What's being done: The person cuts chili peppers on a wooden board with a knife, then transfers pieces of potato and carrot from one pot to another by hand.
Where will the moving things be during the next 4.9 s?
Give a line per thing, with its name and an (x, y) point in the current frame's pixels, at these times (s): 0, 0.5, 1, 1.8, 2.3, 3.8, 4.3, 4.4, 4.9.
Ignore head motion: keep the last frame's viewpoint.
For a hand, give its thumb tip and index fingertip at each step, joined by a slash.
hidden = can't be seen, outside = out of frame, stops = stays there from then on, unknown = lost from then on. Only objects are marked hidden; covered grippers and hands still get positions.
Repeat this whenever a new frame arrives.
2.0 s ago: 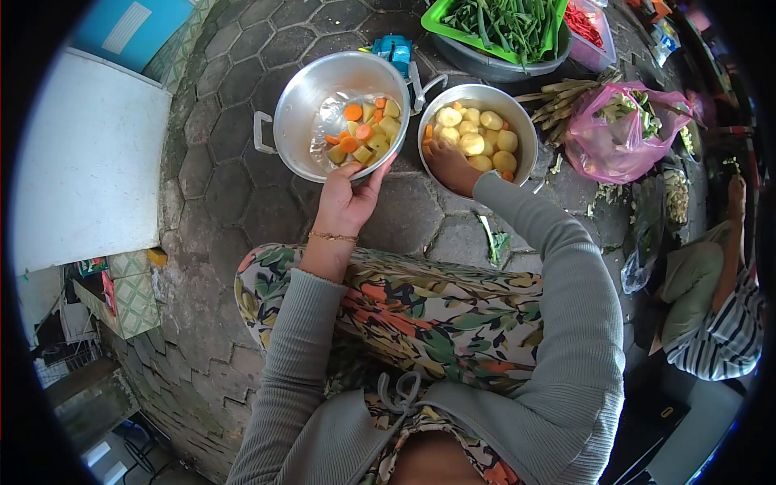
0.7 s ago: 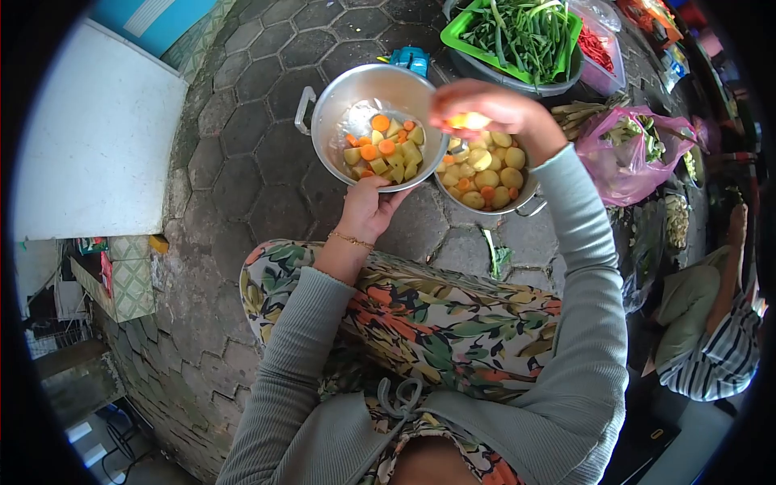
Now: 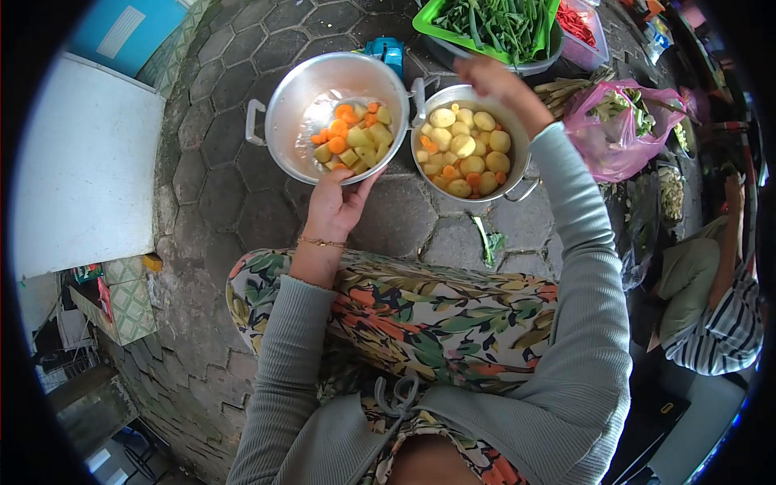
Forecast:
small aluminium pot with two handles: (337, 118) (336, 120) (336, 121) (334, 124) (334, 126) hidden (345, 127) (347, 127) (358, 125)
handful of carrot slices: hidden hidden hidden hidden hidden hidden (466, 175) (486, 169) (370, 133)
right hand: (456, 78)/(455, 84) (424, 156)/(422, 155) (447, 136)/(445, 130) (440, 161)/(436, 150) (433, 166)/(428, 164) (470, 187)/(471, 183) (467, 177)/(473, 178) (470, 164)/(478, 172) (391, 122)/(379, 94)

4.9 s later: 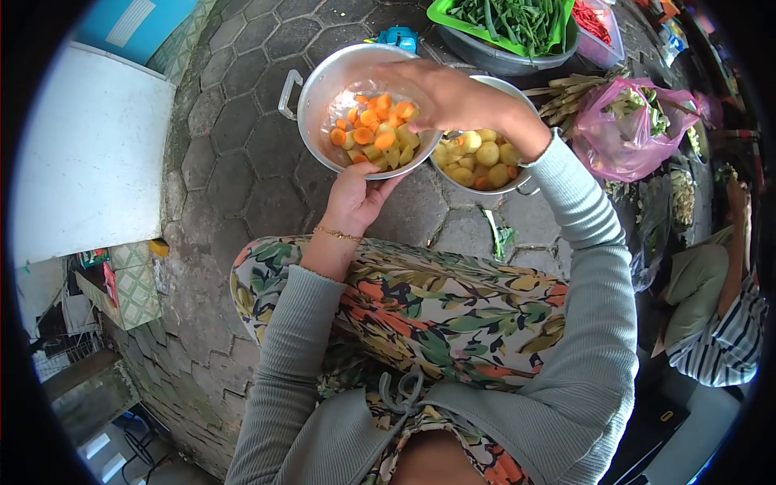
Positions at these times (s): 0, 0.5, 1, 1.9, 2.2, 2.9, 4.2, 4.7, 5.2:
small aluminium pot with two handles: (371, 112) (372, 109) (349, 121) (364, 155) (375, 179) (367, 178) stops
handful of carrot slices: hidden hidden (482, 132) (471, 98) (461, 106) (420, 137) hidden hidden hidden
left hand: (378, 163)/(381, 148) (379, 161)/(381, 146) (364, 165)/(365, 149) (370, 188)/(375, 186) (382, 210)/(385, 223) (447, 290)/(446, 261) (490, 305)/(478, 280) (487, 303)/(475, 283) (478, 301)/(467, 276)
right hand: (404, 109)/(393, 80) (477, 181)/(478, 174) (467, 131)/(467, 138) (469, 97)/(480, 98) (469, 99)/(481, 98) (405, 135)/(412, 136) (425, 142)/(425, 128) (499, 140)/(497, 135) (494, 137)/(495, 130)

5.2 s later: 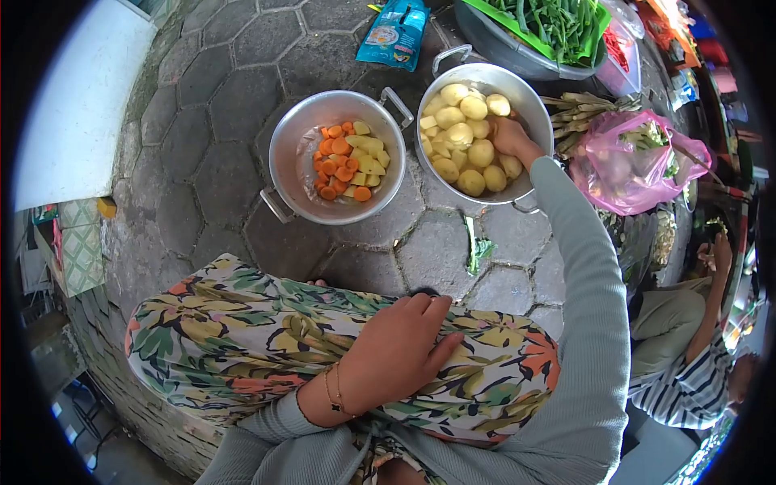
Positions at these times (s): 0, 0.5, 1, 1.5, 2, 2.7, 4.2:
handful of carrot and potato pieces: hidden (508, 137) (513, 141) (513, 127) (353, 156) hidden hidden
right hand: (490, 137)/(492, 129) (498, 133)/(491, 129) (505, 136)/(493, 132) (498, 124)/(497, 122) (355, 163)/(343, 154) (478, 134)/(490, 129) (448, 142)/(458, 132)

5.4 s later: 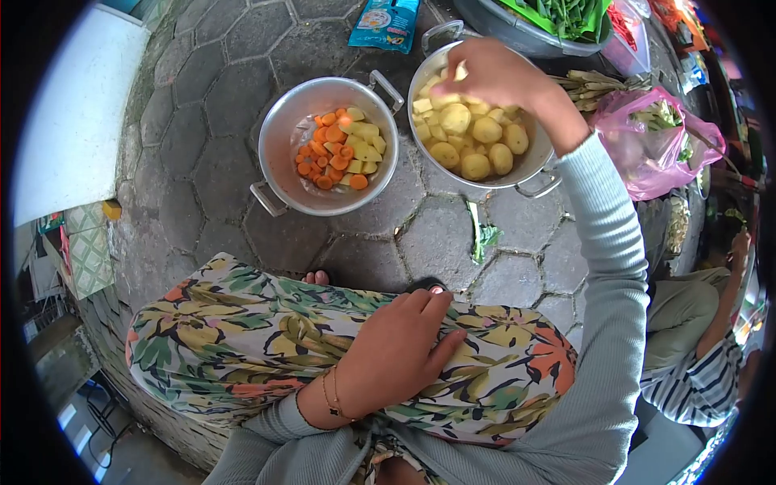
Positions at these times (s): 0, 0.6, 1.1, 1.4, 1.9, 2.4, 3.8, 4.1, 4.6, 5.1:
right hand: (451, 88)/(461, 73) (497, 80)/(495, 81) (438, 89)/(443, 64) (520, 109)/(520, 110) (514, 129)/(511, 126) (407, 107)/(424, 88) (496, 128)/(490, 121) (492, 122)/(489, 118) (467, 118)/(466, 117) (485, 108)/(489, 105)

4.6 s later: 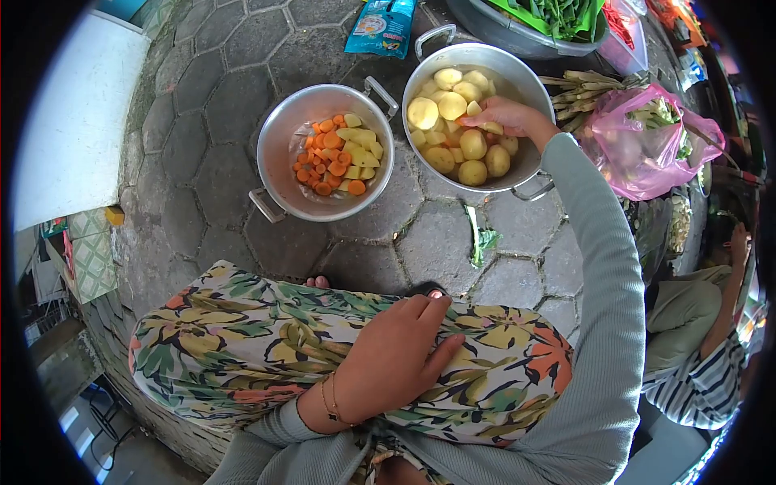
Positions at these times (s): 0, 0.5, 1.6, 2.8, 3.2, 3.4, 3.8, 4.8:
handful of carrot slices: hidden hidden hidden hidden hidden (496, 120) (492, 119) (434, 114)
left hand: (458, 339)/(443, 305) (461, 343)/(446, 309) (455, 348)/(443, 310) (448, 349)/(438, 308) (446, 350)/(436, 309) (448, 353)/(434, 314) (452, 351)/(438, 312) (458, 351)/(445, 312)
right hand: (463, 122)/(463, 121) (481, 111)/(485, 108) (499, 127)/(497, 126) (494, 137)/(490, 133) (492, 138)/(489, 133) (493, 126)/(485, 124) (486, 121)/(474, 118) (416, 102)/(418, 107)

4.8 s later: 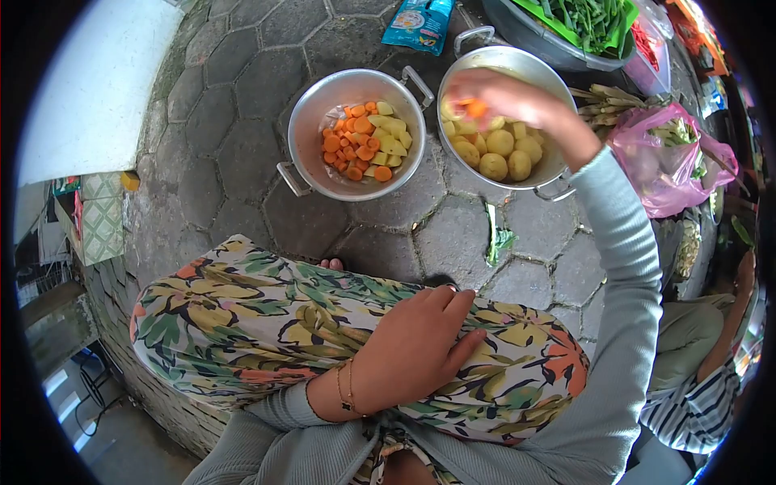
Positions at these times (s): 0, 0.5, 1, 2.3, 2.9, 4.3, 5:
right hand: (455, 94)/(455, 100) (505, 82)/(497, 79) (489, 99)/(493, 85) (422, 100)/(419, 100) (475, 138)/(475, 134) (482, 123)/(489, 113) (480, 136)/(481, 135)

